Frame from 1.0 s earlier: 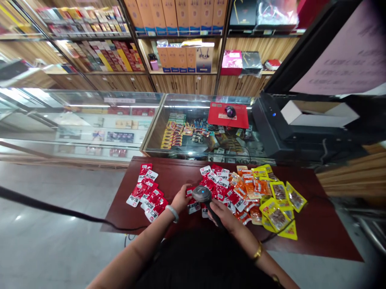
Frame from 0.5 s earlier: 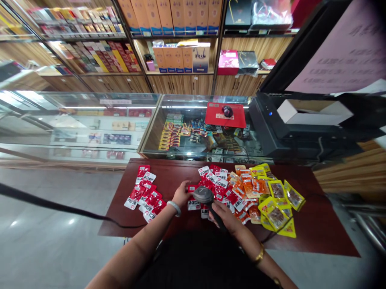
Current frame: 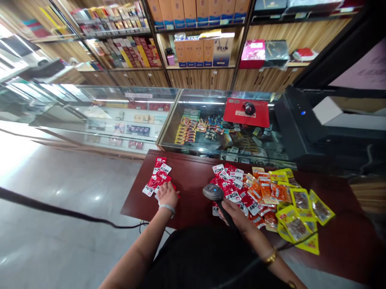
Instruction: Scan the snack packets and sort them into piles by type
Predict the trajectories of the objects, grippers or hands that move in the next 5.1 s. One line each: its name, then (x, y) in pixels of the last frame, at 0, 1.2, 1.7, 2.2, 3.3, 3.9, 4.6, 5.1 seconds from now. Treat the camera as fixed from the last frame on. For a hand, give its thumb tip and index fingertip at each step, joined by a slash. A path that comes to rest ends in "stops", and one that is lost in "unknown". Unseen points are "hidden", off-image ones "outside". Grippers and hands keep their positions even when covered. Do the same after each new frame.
red and white snack packet: hidden (164, 191) (199, 187) hidden hidden hidden hidden hidden
red and white snack packet: (172, 200) (172, 200) (172, 200) (172, 200) (200, 193) hidden hidden hidden
red and white snack packet: hidden hidden hidden hidden hidden hidden (179, 187) (199, 190)
left hand: (178, 190)/(172, 182) (173, 194)/(162, 191) (201, 189)/(199, 188) (214, 190)/(213, 188) (196, 192)/(194, 193) (188, 181)/(182, 175) (179, 191)/(171, 182) (199, 194)/(195, 189)

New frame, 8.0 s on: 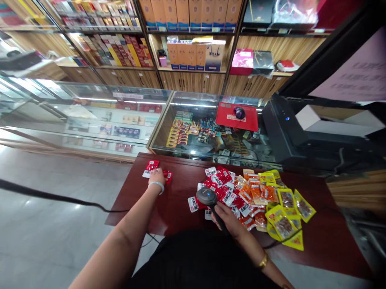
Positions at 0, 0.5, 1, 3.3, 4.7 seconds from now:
handheld barcode scanner: (208, 200) (207, 198) (207, 199) (223, 210) (220, 202)
red and white snack packet: (166, 176) (182, 191) (192, 194) hidden hidden
red and white snack packet: (151, 168) (151, 168) (151, 168) (210, 192) hidden
left hand: (166, 179)/(161, 172) (180, 194)/(178, 187) (192, 188)/(190, 190) (213, 194)/(213, 186) (199, 196)/(196, 196)
right hand: (214, 206)/(211, 210) (213, 204)/(210, 208) (214, 205)/(211, 208) (228, 219)/(225, 218) (224, 210)/(223, 217)

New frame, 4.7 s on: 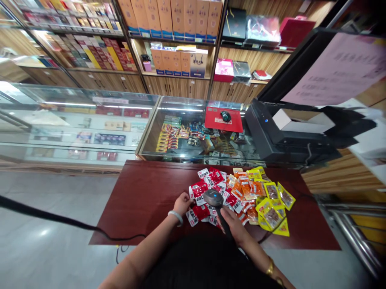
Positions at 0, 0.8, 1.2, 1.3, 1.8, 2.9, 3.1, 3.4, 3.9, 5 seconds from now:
handheld barcode scanner: (215, 201) (204, 198) (203, 196) (201, 195) (190, 197) (189, 195) (200, 192) (206, 192) (195, 197) (198, 196)
red and white snack packet: (198, 195) (195, 196) (193, 193) (189, 193) (172, 189) (169, 185) (158, 180) stops
red and white snack packet: hidden hidden hidden hidden hidden hidden (191, 193) (195, 193) (180, 190) (152, 189)
left hand: (194, 199)/(191, 199) (194, 199)/(193, 200) (191, 199)/(191, 200) (188, 200)/(188, 202) (170, 197)/(171, 199) (166, 191)/(166, 193) (163, 186)/(158, 180) (194, 197)/(193, 187) (180, 197)/(176, 193) (195, 221)/(194, 207)
right hand: (221, 208)/(219, 216) (210, 204)/(208, 208) (208, 202)/(207, 207) (206, 201)/(205, 206) (195, 203)/(193, 207) (195, 202)/(195, 208) (204, 199)/(203, 204) (211, 199)/(210, 204) (201, 203)/(198, 205) (204, 203)/(203, 208)

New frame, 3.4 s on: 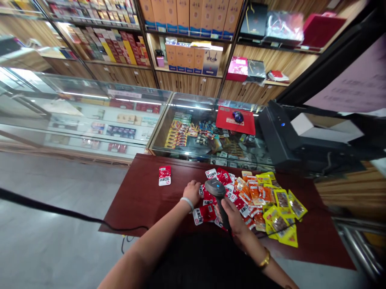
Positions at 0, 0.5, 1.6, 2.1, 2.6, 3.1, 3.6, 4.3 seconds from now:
handheld barcode scanner: (216, 192) (205, 196) (208, 195) (205, 198) (198, 203) (207, 202) (215, 200) (190, 204)
red and white snack packet: (204, 192) (189, 188) (160, 183) stops
red and white snack packet: (203, 214) (203, 214) (203, 215) (185, 198) (171, 193) (159, 195) stops
left hand: (201, 196)/(201, 186) (188, 194)/(183, 190) (201, 220)/(201, 206) (186, 206)/(182, 201) (174, 199)/(170, 198) (181, 194)/(177, 189) (206, 200)/(203, 199) (165, 207)/(164, 209)
right hand: (221, 200)/(219, 205) (211, 203)/(207, 205) (214, 203)/(212, 208) (211, 206)/(208, 209) (205, 210)/(201, 211) (213, 209)/(209, 212) (222, 206)/(218, 210) (197, 211)/(193, 212)

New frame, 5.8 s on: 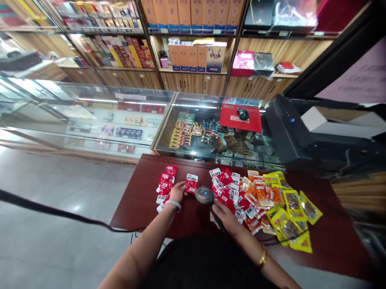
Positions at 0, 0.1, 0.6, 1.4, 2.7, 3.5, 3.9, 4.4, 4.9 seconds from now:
handheld barcode scanner: (206, 198) (201, 197) (198, 186) (235, 192) hidden (230, 192) (207, 191) (201, 196) (225, 194)
red and white snack packet: (191, 184) (189, 183) (177, 171) (177, 168) hidden hidden hidden hidden hidden
red and white snack packet: (217, 177) (217, 177) (217, 177) (218, 174) (179, 167) stops
red and white snack packet: hidden hidden hidden hidden (218, 176) (208, 179) (190, 185) (168, 189) (165, 188)
left hand: (186, 185)/(187, 183) (183, 185)/(184, 182) (171, 175)/(170, 172) (218, 183)/(215, 177) (186, 180)/(184, 175) (204, 177)/(203, 179) (184, 184)/(182, 189) (163, 190)/(159, 189) (208, 189)/(206, 184)
right hand: (212, 205)/(210, 210) (207, 205)/(206, 210) (203, 192)/(201, 193) (241, 199)/(238, 207) unknown

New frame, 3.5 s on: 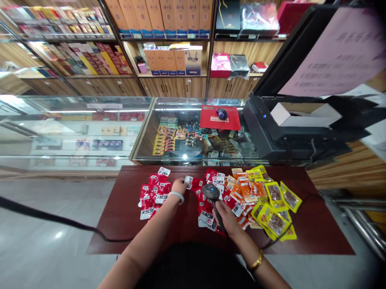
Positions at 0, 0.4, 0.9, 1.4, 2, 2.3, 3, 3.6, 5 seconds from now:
handheld barcode scanner: (212, 195) (190, 198) (185, 204) (208, 198) (197, 201) (181, 206) (193, 206) (209, 202) (201, 198)
red and white snack packet: (194, 184) (175, 193) (152, 201) (149, 201) (149, 201) (149, 201) hidden hidden hidden
red and white snack packet: hidden hidden hidden (198, 194) (186, 190) (175, 190) (146, 191) hidden hidden
left hand: (189, 183)/(188, 185) (168, 193)/(166, 199) (146, 203)/(142, 203) (194, 195)/(193, 189) (181, 189)/(183, 189) unknown
right hand: (216, 202)/(216, 209) (195, 205)/(197, 211) (188, 211)/(189, 214) (212, 205)/(212, 212) (203, 207)/(202, 212) (187, 213)/(187, 216) (198, 212)/(198, 217) (213, 208)/(212, 215) (205, 203)/(205, 209)

